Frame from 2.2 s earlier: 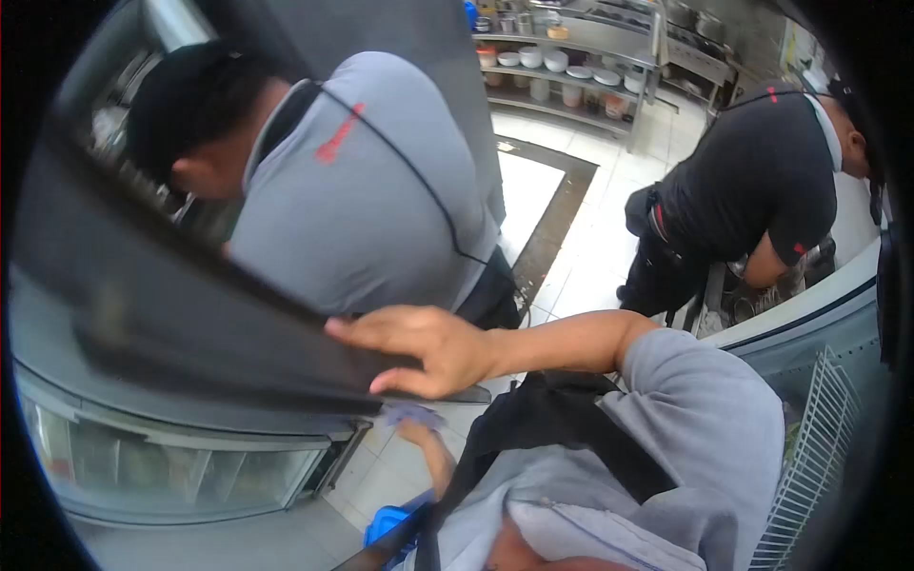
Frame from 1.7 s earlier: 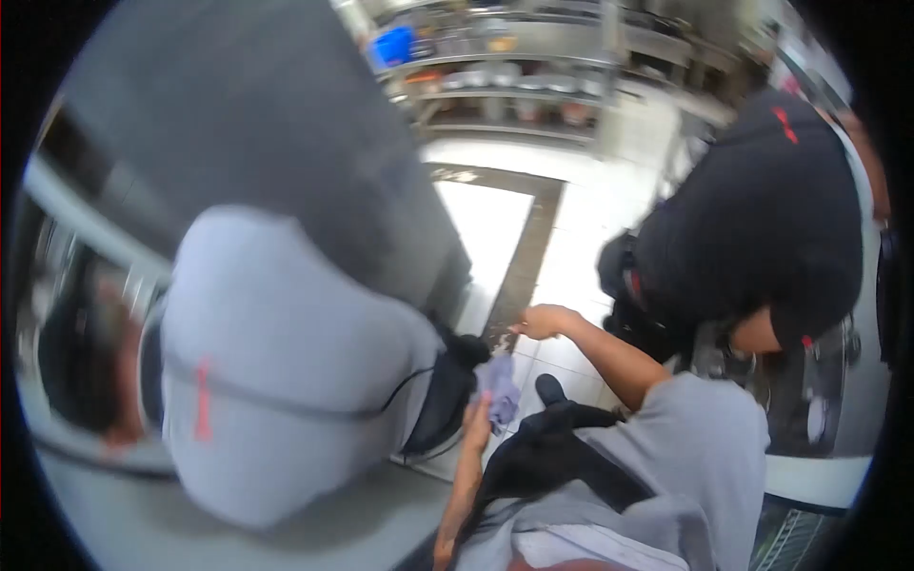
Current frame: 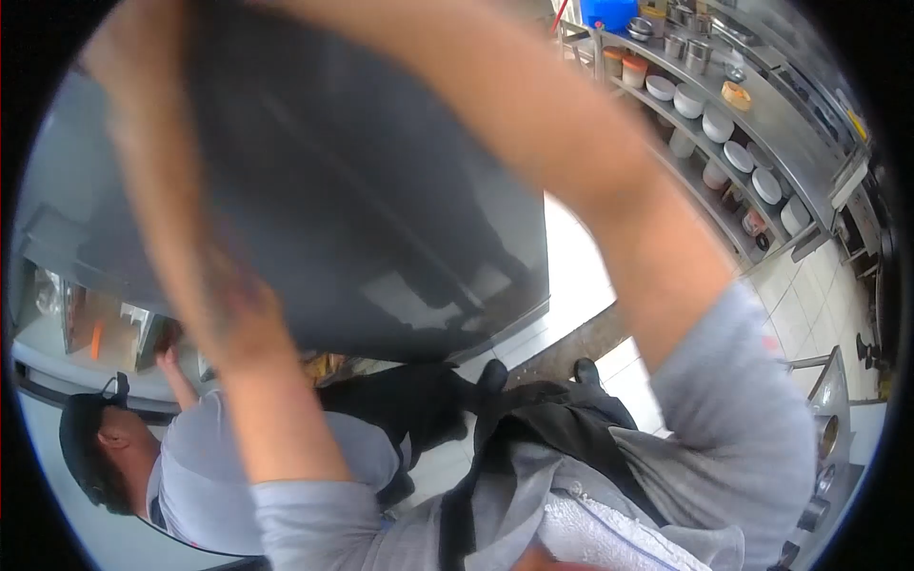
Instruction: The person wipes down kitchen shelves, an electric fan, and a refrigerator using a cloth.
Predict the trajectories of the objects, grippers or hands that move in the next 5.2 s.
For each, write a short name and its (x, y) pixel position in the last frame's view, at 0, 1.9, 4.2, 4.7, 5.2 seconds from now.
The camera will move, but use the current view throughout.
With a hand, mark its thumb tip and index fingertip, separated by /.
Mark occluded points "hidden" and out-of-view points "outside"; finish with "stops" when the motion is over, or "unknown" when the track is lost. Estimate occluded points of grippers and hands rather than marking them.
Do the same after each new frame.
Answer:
lavender cleaning cloth: hidden hidden hidden (458, 325) (482, 306)

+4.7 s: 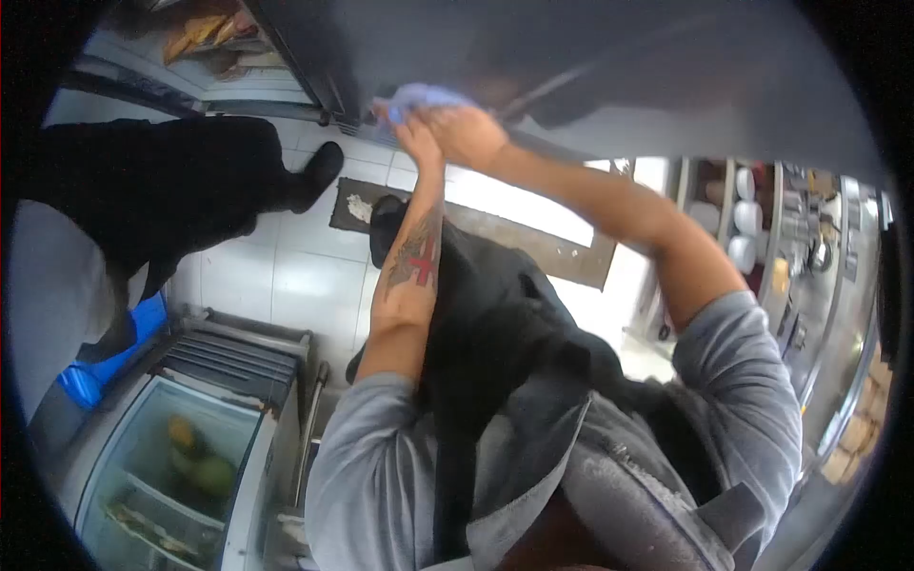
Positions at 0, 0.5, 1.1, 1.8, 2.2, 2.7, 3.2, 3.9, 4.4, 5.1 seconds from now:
lavender cleaning cloth: (421, 100) (488, 111) (580, 139) (709, 137) (551, 174) (594, 36) (412, 155) (669, 278) (638, 157) (520, 250)
right hand: (437, 134)/(420, 109) (810, 93)/(811, 75) (593, 175)/(585, 152) (661, 139)/(696, 152) (498, 149)/(501, 147) (532, 19)/(553, 4) (407, 163)/(399, 169) (722, 276)/(714, 210) (590, 103)/(613, 117) (521, 259)/(522, 235)

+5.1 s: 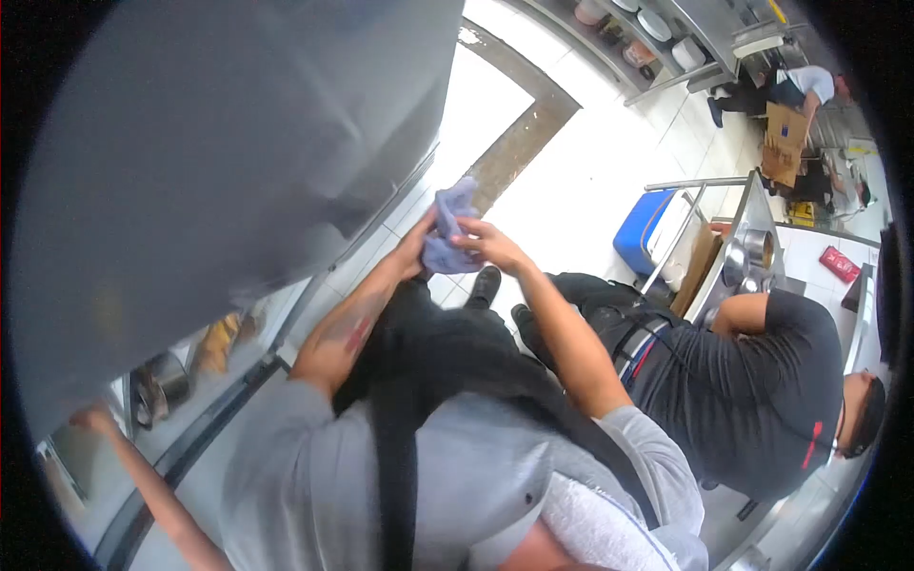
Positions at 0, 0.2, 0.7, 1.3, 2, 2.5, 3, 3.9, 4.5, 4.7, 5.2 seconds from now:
lavender cleaning cloth: (453, 228) (488, 227) (524, 213) (98, 202) hidden hidden hidden hidden hidden (172, 381) (271, 466)
gray refrigerator door: (193, 500) (193, 500) (193, 500) (193, 500) (193, 500) (193, 500) hidden (104, 492) (119, 558) stops
left hand: (436, 208)/(460, 221) (498, 217)/(499, 217) (541, 212)/(538, 206) (372, 286)/(367, 275) (319, 286)/(304, 282) unknown
right hand: (452, 238)/(447, 220) (512, 234)/(512, 222) (549, 214)/(530, 208) (222, 230)/(190, 216) unknown

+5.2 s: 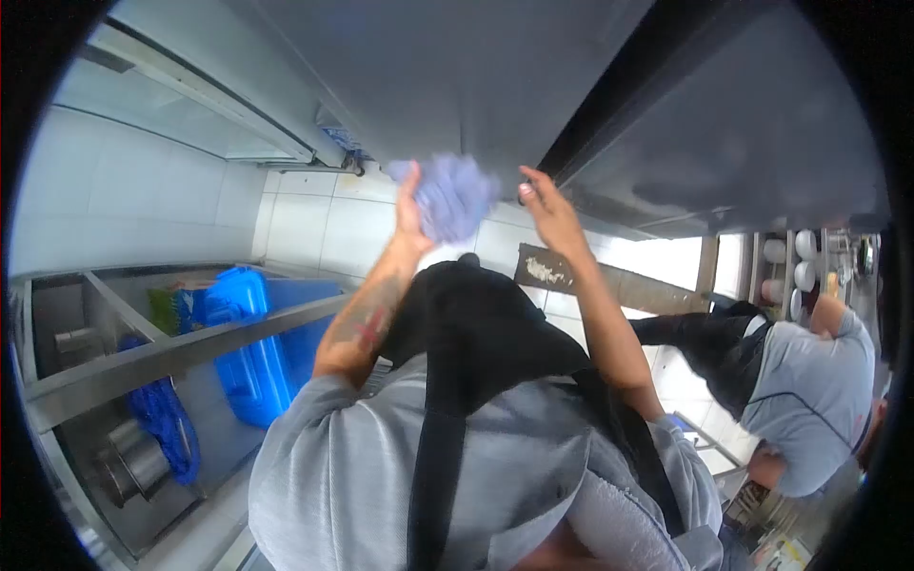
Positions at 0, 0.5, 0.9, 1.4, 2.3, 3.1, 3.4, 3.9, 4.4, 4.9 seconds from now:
lavender cleaning cloth: (451, 197) (481, 188) (493, 185) (554, 275) (511, 132) (494, 186) (483, 129) (436, 140) (409, 175) (386, 154)
left hand: (407, 158)/(454, 156) outside (503, 202)/(508, 198) (483, 285)/(516, 251) (324, 143)/(328, 138) (354, 115)/(357, 111) (361, 108)/(363, 104) (340, 125)/(342, 122) (338, 140)/(339, 136) (327, 136)/(337, 132)
right hand: (525, 192)/(526, 175) (544, 298)/(548, 291) (525, 254)/(528, 251) (593, 262)/(577, 231) (525, 122)/(535, 128) (508, 175)/(508, 182) (461, 113)/(480, 125) (432, 121)/(450, 142) (432, 172)/(426, 175) (402, 151)/(400, 149)

